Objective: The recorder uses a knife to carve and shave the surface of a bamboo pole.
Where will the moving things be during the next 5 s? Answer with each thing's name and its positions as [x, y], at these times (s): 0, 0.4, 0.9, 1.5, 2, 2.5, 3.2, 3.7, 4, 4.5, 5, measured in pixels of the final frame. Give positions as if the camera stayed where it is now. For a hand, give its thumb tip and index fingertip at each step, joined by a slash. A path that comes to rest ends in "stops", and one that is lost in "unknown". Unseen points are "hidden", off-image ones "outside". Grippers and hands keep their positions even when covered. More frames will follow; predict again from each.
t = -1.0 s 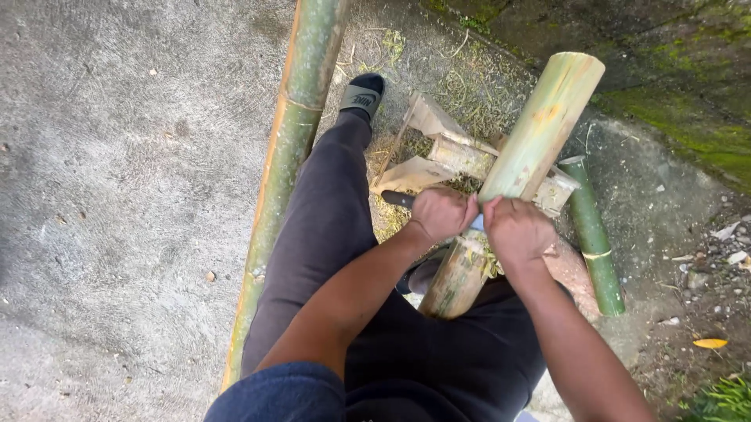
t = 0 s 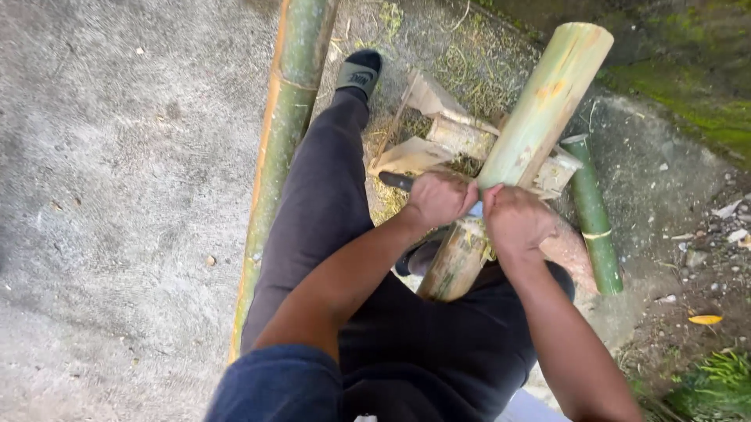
long knife with dark handle: [467, 205] [466, 211] [466, 216] [472, 209] [472, 214] [471, 207] [667, 189] [681, 166] [660, 153] [665, 147] [669, 150]
pale shaved bamboo section: [516, 161] [516, 161] [516, 161] [516, 161] [516, 161] [516, 161] [501, 173] [496, 167] [476, 167] [460, 159] [452, 155]
left hand: [474, 191]/[456, 205] [477, 185]/[454, 202] [483, 192]/[458, 205] [492, 192]/[462, 204] [493, 192]/[461, 204] [490, 190]/[456, 205] [489, 283]/[508, 233] [515, 271]/[505, 267] [551, 124]/[526, 43] [555, 31]/outside [494, 18]/[456, 44]
right hand: [498, 185]/[503, 203] [495, 191]/[500, 205] [503, 200]/[503, 216] [510, 193]/[508, 212] [513, 198]/[507, 216] [515, 196]/[506, 212] [597, 202]/[587, 225] [625, 196]/[599, 216] [619, 189]/[599, 189] [615, 187]/[598, 182] [620, 188]/[605, 182]

